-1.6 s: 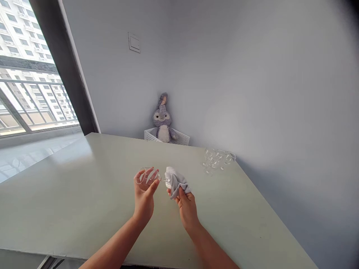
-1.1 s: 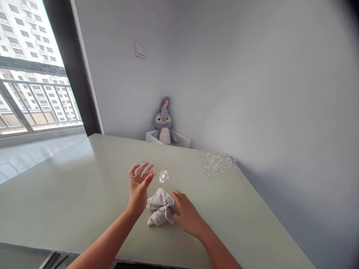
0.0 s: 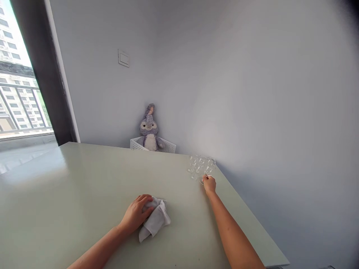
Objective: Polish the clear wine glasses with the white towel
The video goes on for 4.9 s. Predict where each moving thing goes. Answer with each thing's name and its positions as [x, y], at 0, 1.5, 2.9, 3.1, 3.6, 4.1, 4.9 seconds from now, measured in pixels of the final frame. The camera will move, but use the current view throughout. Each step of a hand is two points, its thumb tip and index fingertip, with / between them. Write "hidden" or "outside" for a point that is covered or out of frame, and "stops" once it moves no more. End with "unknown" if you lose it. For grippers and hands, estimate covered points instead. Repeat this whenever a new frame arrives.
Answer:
white towel: [155, 218] [163, 205] [158, 160] [136, 160] [116, 198] [194, 216] [163, 228]
left hand: [152, 206]/[154, 201] [150, 204]/[150, 204] [145, 205]/[148, 200] [142, 208]/[146, 204] [140, 210]/[141, 205] [143, 207]/[144, 201] [157, 207]/[160, 210]
right hand: [204, 176]/[202, 179] [173, 199]/[175, 199] [151, 165]/[153, 161] [128, 167]/[130, 162] [119, 222]/[113, 208] [205, 203]/[198, 212] [190, 175]/[191, 174]

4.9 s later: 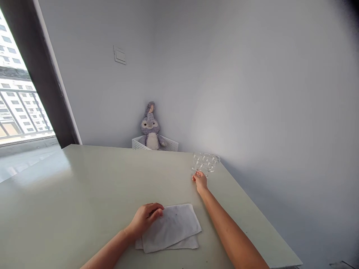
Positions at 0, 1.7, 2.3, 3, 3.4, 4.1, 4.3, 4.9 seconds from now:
clear wine glass: [209, 167] [153, 181] [146, 176] [111, 166] stops
clear wine glass: [197, 165] [114, 159] stops
clear wine glass: [197, 160] [197, 160] [197, 160] [197, 160] [195, 162] [163, 170] [163, 170] [160, 169]
clear wine glass: hidden [203, 162] [203, 162] [203, 162] [203, 162] [204, 162] [205, 162] [178, 167]
left hand: [161, 209]/[164, 212] [116, 171]/[115, 165] [145, 183]/[146, 180] [116, 171]/[115, 168] [118, 181]/[114, 177] [122, 181]/[122, 177] [124, 182]/[127, 179] [163, 176]/[162, 172]
right hand: [194, 174]/[194, 172] [151, 191]/[150, 184] [155, 194]/[151, 184] [156, 191]/[153, 187] [190, 168]/[193, 164] unknown

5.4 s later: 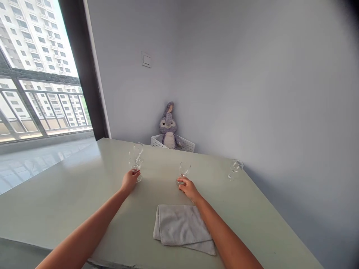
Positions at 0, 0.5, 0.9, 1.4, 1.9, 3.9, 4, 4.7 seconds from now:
white towel: [181, 227] [181, 227] [181, 227] [181, 227] [181, 227] [177, 226] [182, 218] [239, 183]
clear wine glass: [184, 173] [174, 180] [152, 189] [131, 177] hidden [124, 177] stops
clear wine glass: [235, 169] [235, 169] [235, 169] [235, 169] [235, 168] hidden [147, 156] [147, 156]
left hand: [140, 173]/[140, 172] [137, 182]/[134, 178] [160, 195]/[158, 194] [137, 182]/[136, 178] unknown
right hand: [180, 187]/[176, 181] [170, 197]/[165, 189] [163, 209]/[156, 207] [223, 186]/[223, 182] [226, 175]/[230, 170] [172, 253]/[165, 237] [176, 239]/[169, 225] [230, 176]/[228, 176]

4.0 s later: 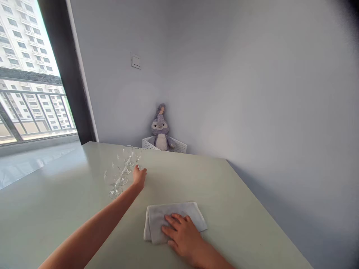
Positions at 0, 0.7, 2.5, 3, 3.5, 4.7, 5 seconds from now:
white towel: [173, 221] [228, 181] [158, 178] [170, 195] hidden [174, 200] [178, 199]
clear wine glass: [137, 159] [137, 159] [137, 159] [148, 164] [162, 171] [171, 185] [173, 181]
left hand: [146, 169]/[142, 163] [152, 188]/[152, 182] [143, 181]/[140, 174] unknown
right hand: [167, 243]/[160, 229] [220, 175]/[218, 175] [151, 188]/[152, 178] [166, 202]/[163, 202] unknown

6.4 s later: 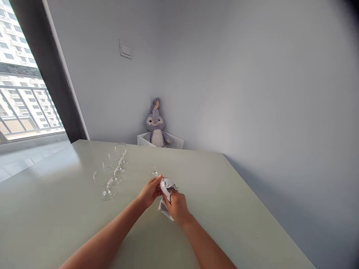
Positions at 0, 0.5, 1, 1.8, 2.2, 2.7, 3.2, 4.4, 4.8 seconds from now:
white towel: [167, 198] [166, 202] [183, 173] [179, 195] [176, 192] [183, 185] [185, 179] [162, 228] [162, 228]
clear wine glass: [165, 183] [163, 182] [153, 178] [168, 183] [168, 183] [174, 183] [170, 173] [162, 167] [182, 175]
left hand: [162, 175]/[166, 179] [159, 173]/[162, 177] [152, 171]/[153, 175] [161, 175]/[166, 178] [164, 181]/[167, 179] [169, 187]/[172, 182] [165, 183]/[167, 186] [159, 178]/[162, 179] [173, 194]/[175, 178]
right hand: [163, 195]/[163, 194] [165, 194]/[163, 192] [177, 186]/[173, 174] [186, 176]/[174, 177] [182, 178]/[175, 178] [180, 183]/[181, 177] [183, 181]/[182, 180] [171, 189]/[167, 187] [174, 178]/[174, 180]

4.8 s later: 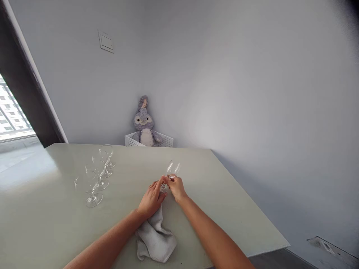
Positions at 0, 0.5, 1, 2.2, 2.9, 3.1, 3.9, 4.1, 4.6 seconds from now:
white towel: [155, 238] [155, 238] [155, 238] [160, 244] [161, 209] [167, 198] [156, 208] [159, 206] [163, 203]
clear wine glass: [88, 188] [88, 188] [88, 188] [88, 188] [118, 183] [146, 177] [159, 187] [159, 191] [164, 188]
clear wine glass: [172, 173] [206, 159] stops
left hand: [164, 193]/[165, 177] [162, 195]/[167, 187] [162, 196]/[166, 190] [73, 209]/[58, 212] [125, 188]/[121, 184] [146, 184]/[142, 176] [155, 192]/[160, 182] [157, 196]/[158, 187] [159, 190]/[162, 183]
right hand: [165, 177]/[165, 179] [201, 160]/[200, 162] [201, 162]/[202, 161] [146, 214]/[154, 208] [166, 185]/[168, 191] [177, 180]/[174, 184] [166, 187]/[162, 192] [162, 200]/[160, 201] [176, 179]/[164, 193]

